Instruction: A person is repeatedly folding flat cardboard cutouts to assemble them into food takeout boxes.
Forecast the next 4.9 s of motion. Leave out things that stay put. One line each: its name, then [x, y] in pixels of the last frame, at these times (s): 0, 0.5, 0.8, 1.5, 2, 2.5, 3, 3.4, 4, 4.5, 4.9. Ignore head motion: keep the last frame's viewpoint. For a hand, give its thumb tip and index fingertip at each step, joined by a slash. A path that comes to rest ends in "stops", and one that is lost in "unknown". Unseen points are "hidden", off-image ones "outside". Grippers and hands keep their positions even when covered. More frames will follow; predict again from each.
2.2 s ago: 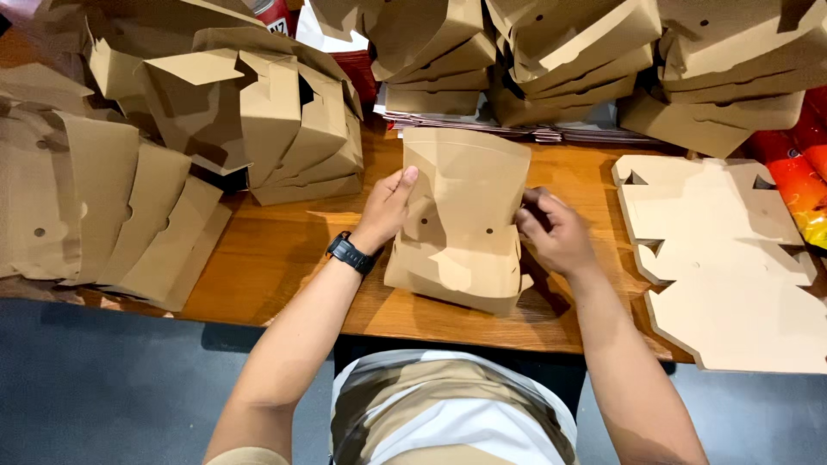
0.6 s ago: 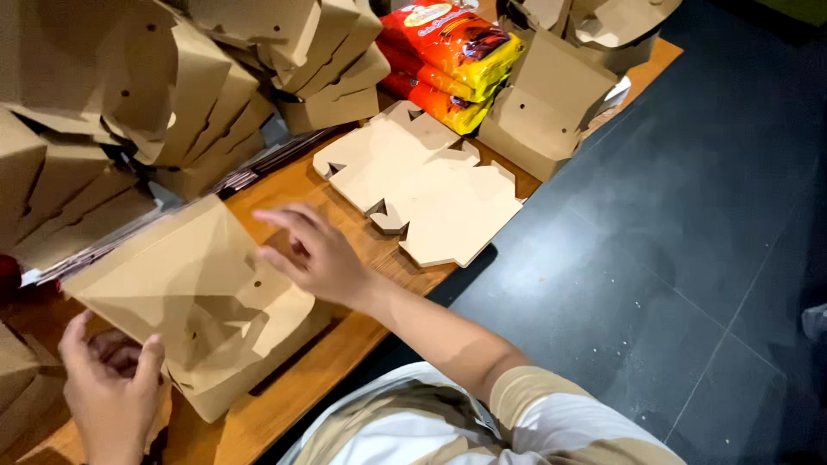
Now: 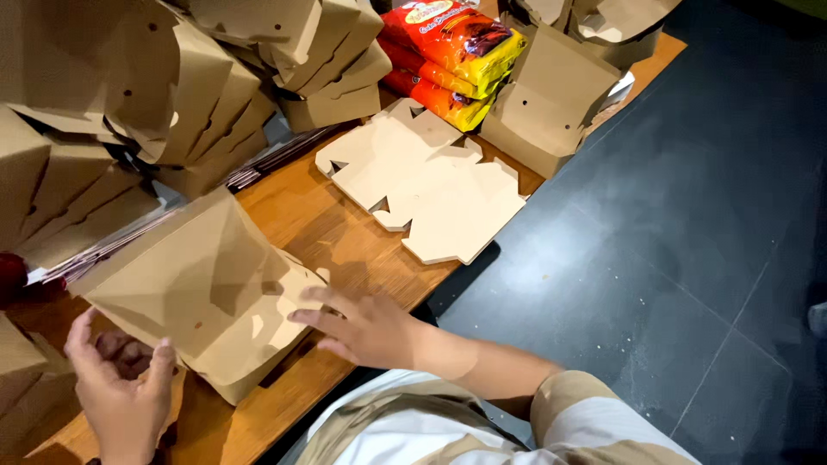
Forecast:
assembled cardboard takeout box: [207, 300] [386, 138] [536, 49] [588, 63] [580, 68] [555, 74] [555, 84] stops
left hand: [163, 342]/[95, 311] [130, 351]/[67, 313] [172, 338]/[114, 300] [197, 335]/[146, 294] [198, 332]/[147, 293] [204, 333]/[158, 289] [368, 306]/[368, 280] [416, 272]/[414, 247] stops
right hand: [322, 341]/[299, 317] [455, 226]/[444, 230] [536, 137]/[523, 133] [570, 143]/[555, 144] [574, 143]/[564, 145] [532, 136]/[530, 119] [506, 186]/[526, 192] [500, 184]/[514, 170] [497, 180]/[514, 163] [490, 173]/[503, 154] [507, 177]/[516, 157]

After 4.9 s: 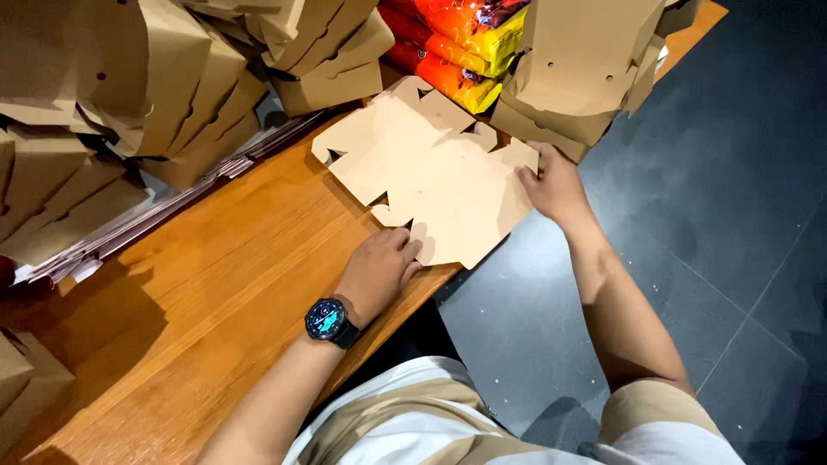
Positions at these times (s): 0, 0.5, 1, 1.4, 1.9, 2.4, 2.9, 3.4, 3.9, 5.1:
bunch of flat cardboard cutouts: [428, 171] [432, 170] [494, 225] [494, 220] [469, 243] [404, 255] [163, 221] [176, 258] [166, 255] [194, 273]
left hand: [418, 265]/[418, 248] [417, 265]/[416, 251] [468, 347]/[467, 272] [443, 295]/[485, 272] [443, 340]/[466, 285] [396, 247]/[354, 143] [24, 308]/outside [85, 343]/[69, 318] [88, 341]/[65, 312] [133, 354]/[117, 328]
right hand: [520, 167]/[531, 144] [509, 191]/[517, 163] [624, 229]/[626, 210] [617, 232]/[618, 213] [569, 232]/[574, 206] [549, 218]/[582, 200] [343, 165]/[277, 71] [278, 223]/[257, 202] [234, 228]/[218, 213] [234, 236]/[219, 221]

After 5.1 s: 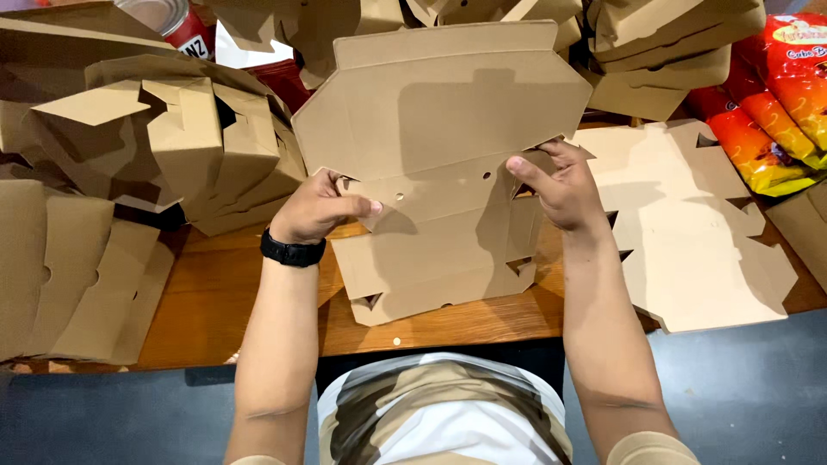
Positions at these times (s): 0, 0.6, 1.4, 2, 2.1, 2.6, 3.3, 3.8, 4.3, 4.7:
bunch of flat cardboard cutouts: [441, 178] [449, 161] [452, 166] [452, 183] [449, 192] [460, 276] [457, 251] [454, 245] [456, 254] [461, 242]
left hand: [365, 210]/[369, 185] [385, 176]/[374, 162] [391, 185]/[389, 162] [385, 188]/[383, 172] [393, 185]/[387, 169] [391, 253]/[371, 233] [435, 350]/[439, 337] [447, 308]/[445, 293] [425, 339]/[428, 342] [404, 316]/[416, 315]
right hand: [509, 167]/[508, 148] [521, 171]/[520, 153] [525, 163]/[526, 146] [520, 173]/[530, 158] [500, 185]/[528, 179] [510, 228]/[513, 224] [497, 348]/[484, 325] [482, 306]/[486, 293] [528, 342]/[513, 336] [509, 339]/[496, 330]

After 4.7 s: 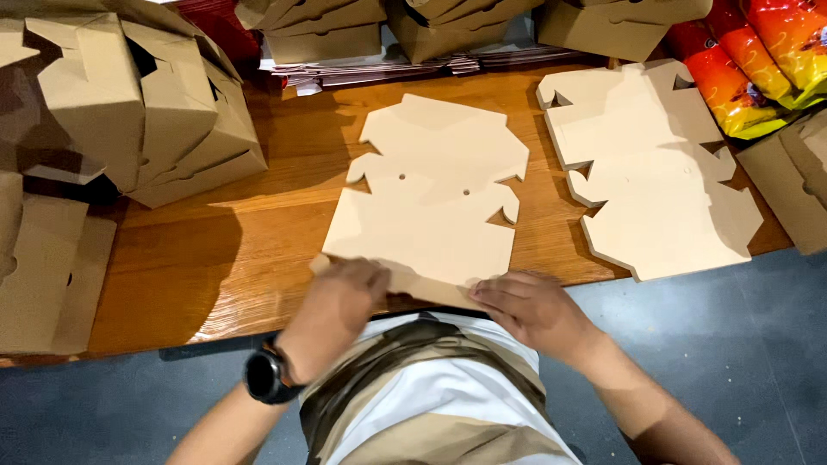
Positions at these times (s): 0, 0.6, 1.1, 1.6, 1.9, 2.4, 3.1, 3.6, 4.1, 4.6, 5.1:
bunch of flat cardboard cutouts: [430, 207] [413, 242] [396, 229] [411, 221] [437, 223] [458, 234] [459, 240] [462, 239] [475, 217] [433, 195] [426, 200]
left hand: [372, 289]/[386, 286] [319, 266]/[331, 247] [283, 241]/[268, 192] [280, 177]/[353, 176] [324, 194]/[397, 177] [450, 241]/[442, 197] [465, 250]/[442, 205] [461, 259]/[429, 213] [423, 275]/[422, 234] [367, 236]/[321, 208] [437, 328]/[441, 314]
right hand: [482, 307]/[469, 298] [438, 294]/[426, 254] [417, 275]/[403, 250] [402, 287]/[399, 231] [428, 267]/[438, 257] [441, 256]/[452, 253] [444, 204]/[431, 183] [445, 198]/[420, 189] [553, 157]/[554, 141] [500, 318]/[503, 258] [474, 308]/[469, 298]

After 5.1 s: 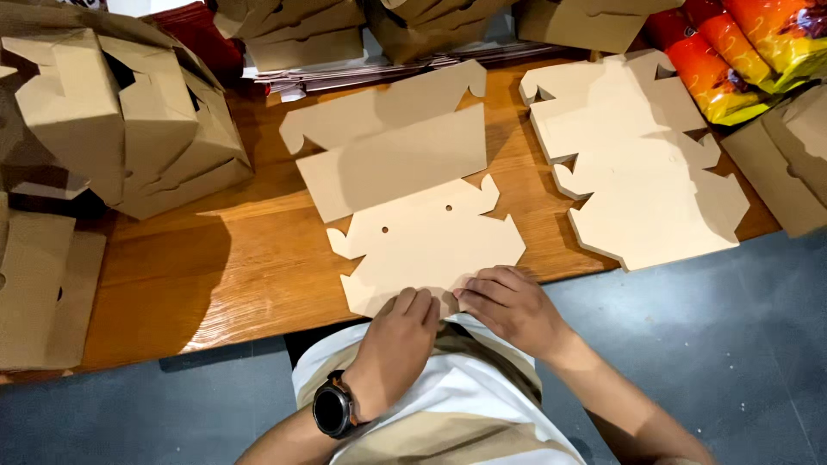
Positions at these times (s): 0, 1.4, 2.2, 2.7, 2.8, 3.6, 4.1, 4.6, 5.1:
bunch of flat cardboard cutouts: [411, 200] [361, 239] [377, 219] [395, 241] [399, 241] [396, 248] [387, 248] [375, 233] [387, 242]
left hand: [428, 327]/[431, 312] [281, 298]/[228, 230] [300, 188]/[308, 163] [349, 281]/[382, 198] [361, 289]/[385, 212] [394, 296]/[387, 221] [330, 200]/[345, 185] [322, 131]/[321, 129] [339, 138]/[339, 141]
right hand: [462, 305]/[457, 295] [374, 304]/[367, 256] [357, 263]/[358, 209] [356, 271]/[356, 223] [365, 287]/[368, 240] [378, 200]/[373, 169] [393, 179]/[385, 150] [375, 120]/[375, 105] [388, 137]/[388, 134]

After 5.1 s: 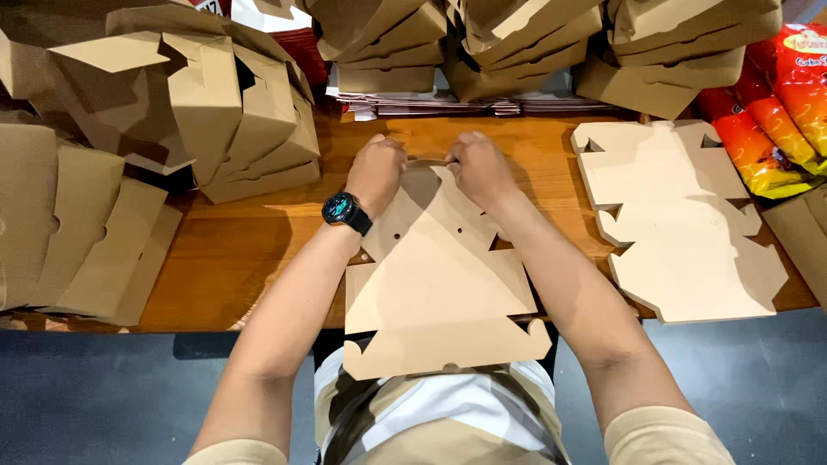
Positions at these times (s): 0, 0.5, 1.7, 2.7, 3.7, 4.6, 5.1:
bunch of flat cardboard cutouts: [433, 262] [426, 264] [467, 227] [471, 262] [472, 251] [465, 250] [465, 249]
left hand: [406, 162]/[405, 165] [393, 165]/[400, 162] [419, 328]/[418, 288] [393, 365]/[388, 320] [418, 297]/[417, 289] [374, 336]/[385, 314] [375, 305]/[374, 275]
right hand: [451, 167]/[452, 164] [455, 167]/[459, 161] [457, 337]/[458, 274] [442, 355]/[437, 305] [445, 300]/[447, 283] [441, 327]/[449, 262] [448, 316]/[446, 318]

